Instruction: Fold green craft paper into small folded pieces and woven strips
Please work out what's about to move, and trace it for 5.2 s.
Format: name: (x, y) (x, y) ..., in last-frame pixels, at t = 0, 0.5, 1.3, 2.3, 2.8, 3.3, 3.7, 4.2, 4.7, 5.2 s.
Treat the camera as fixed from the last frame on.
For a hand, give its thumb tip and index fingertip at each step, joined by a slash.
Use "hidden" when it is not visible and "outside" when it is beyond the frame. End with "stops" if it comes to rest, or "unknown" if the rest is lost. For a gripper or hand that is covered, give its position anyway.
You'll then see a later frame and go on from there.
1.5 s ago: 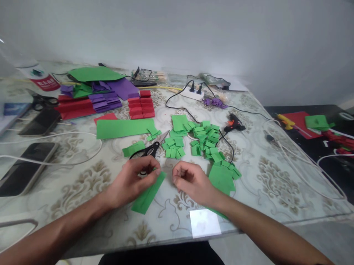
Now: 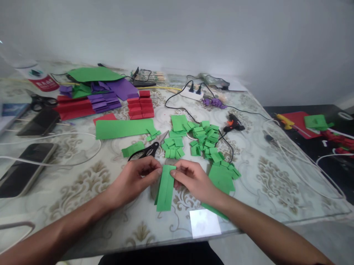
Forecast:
long folded green paper strip: (165, 188) (167, 180) (161, 191) (161, 207) (159, 208) (158, 208) (156, 205) (158, 201) (158, 193) (165, 201)
left hand: (162, 169)/(159, 176) (163, 171)/(161, 177) (165, 175)/(165, 169) (152, 188)/(163, 199) (154, 186)/(158, 197) (156, 184)/(157, 195) (160, 182)/(155, 189) (160, 174)/(161, 179) (164, 176)/(162, 177) (154, 192)/(176, 191)
right hand: (166, 173)/(174, 175) (172, 164)/(175, 168) (170, 174)/(165, 164) (167, 185)/(163, 179) (166, 186)/(166, 184) (161, 193)/(163, 186) (161, 191)/(160, 188) (167, 184)/(163, 178) (169, 176)/(168, 170) (168, 177)/(164, 171)

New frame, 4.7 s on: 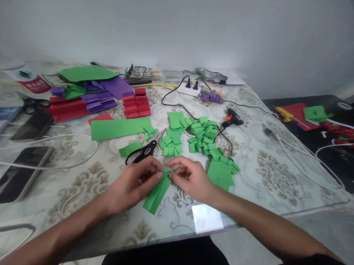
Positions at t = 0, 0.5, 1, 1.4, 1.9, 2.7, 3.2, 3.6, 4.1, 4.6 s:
long folded green paper strip: (157, 192) (164, 199) (160, 200) (164, 197) (162, 206) (166, 205) (164, 206) (164, 209) (165, 213) (167, 216)
left hand: (163, 174)/(160, 176) (153, 191)/(175, 189) (151, 188)/(162, 185) (157, 186)/(159, 184) (156, 184)/(160, 183) (158, 184)/(161, 188) (167, 175)/(162, 185) (166, 178)/(164, 181) (165, 179)/(166, 180) (166, 181)/(166, 183)
right hand: (168, 175)/(166, 168) (167, 175)/(162, 169) (164, 182)/(162, 175) (164, 183)/(162, 180) (163, 184)/(165, 183) (166, 180)/(166, 180) (168, 179)/(168, 179) (170, 181)/(166, 181) (176, 185)/(165, 182) (175, 186)/(166, 183)

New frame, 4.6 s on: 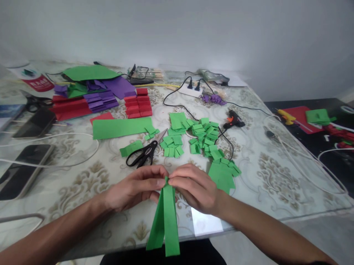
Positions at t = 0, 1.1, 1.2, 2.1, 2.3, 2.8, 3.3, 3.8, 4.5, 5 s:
long folded green paper strip: (167, 217) (170, 204) (170, 205) (169, 203) (169, 202) (168, 202) (168, 206) (168, 204) (164, 207) (167, 208)
left hand: (167, 182)/(167, 183) (167, 179)/(168, 175) (167, 178)/(168, 175) (169, 180)/(166, 181) (169, 182)/(170, 179) (165, 177)/(157, 174) (167, 182)/(160, 177) stops
right hand: (176, 187)/(167, 184) (173, 189)/(167, 181) (173, 189)/(168, 183) (174, 191)/(165, 185) (169, 187)/(167, 183) (168, 181)/(167, 182) (168, 186)/(167, 187) (169, 184)/(168, 184) (169, 181)/(167, 180) (172, 181)/(169, 183)

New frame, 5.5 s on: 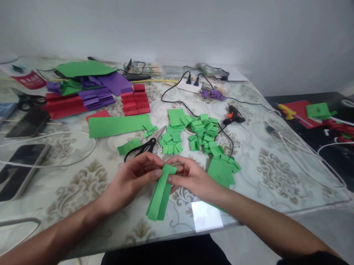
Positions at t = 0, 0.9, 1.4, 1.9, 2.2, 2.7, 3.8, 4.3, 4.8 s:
long folded green paper strip: (161, 193) (169, 190) (167, 192) (162, 191) (162, 192) (160, 195) (153, 196) (154, 195) (155, 195)
left hand: (162, 170)/(163, 166) (161, 167)/(159, 162) (161, 169)/(159, 166) (164, 171)/(165, 171) (164, 171)/(165, 171) (162, 174)/(165, 174) (158, 173)/(163, 176) (163, 169)/(159, 181) (163, 171)/(161, 181)
right hand: (164, 178)/(165, 166) (166, 167)/(169, 170) (163, 175)/(166, 170) (163, 173)/(167, 169) (164, 171)/(167, 169) (164, 172)/(168, 169) (164, 173)/(165, 177) stops

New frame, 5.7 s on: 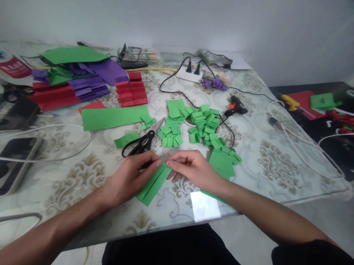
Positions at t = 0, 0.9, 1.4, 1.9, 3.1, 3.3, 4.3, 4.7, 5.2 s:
long folded green paper strip: (154, 184) (155, 176) (156, 176) (158, 176) (151, 190) (153, 193) (169, 179) stops
left hand: (161, 163)/(159, 172) (160, 162)/(160, 169) (159, 161)/(160, 169) (161, 163)/(160, 170) (161, 168)/(160, 175) (161, 172)/(161, 179) (161, 165)/(158, 172) (163, 167)/(162, 164) (161, 159)/(161, 172)
right hand: (162, 165)/(165, 167) (163, 164)/(165, 165) (162, 162)/(164, 167) (162, 165)/(164, 168) (165, 172)/(167, 173) (166, 174)/(168, 175) (162, 165)/(169, 165) stops

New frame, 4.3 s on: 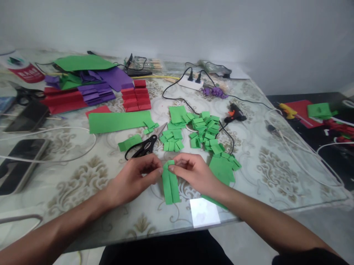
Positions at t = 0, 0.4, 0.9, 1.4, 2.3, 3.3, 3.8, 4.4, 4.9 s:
long folded green paper strip: (170, 183) (170, 183) (170, 185) (169, 189) (173, 194) (170, 193) (171, 183) (175, 186) (171, 186)
left hand: (164, 168)/(160, 176) (165, 170)/(164, 167) (164, 162)/(163, 176) (164, 163)/(163, 174) (163, 170)/(164, 170) (162, 174)/(164, 171) (162, 168)/(164, 160) (164, 167)/(162, 173) (161, 170)/(163, 170)

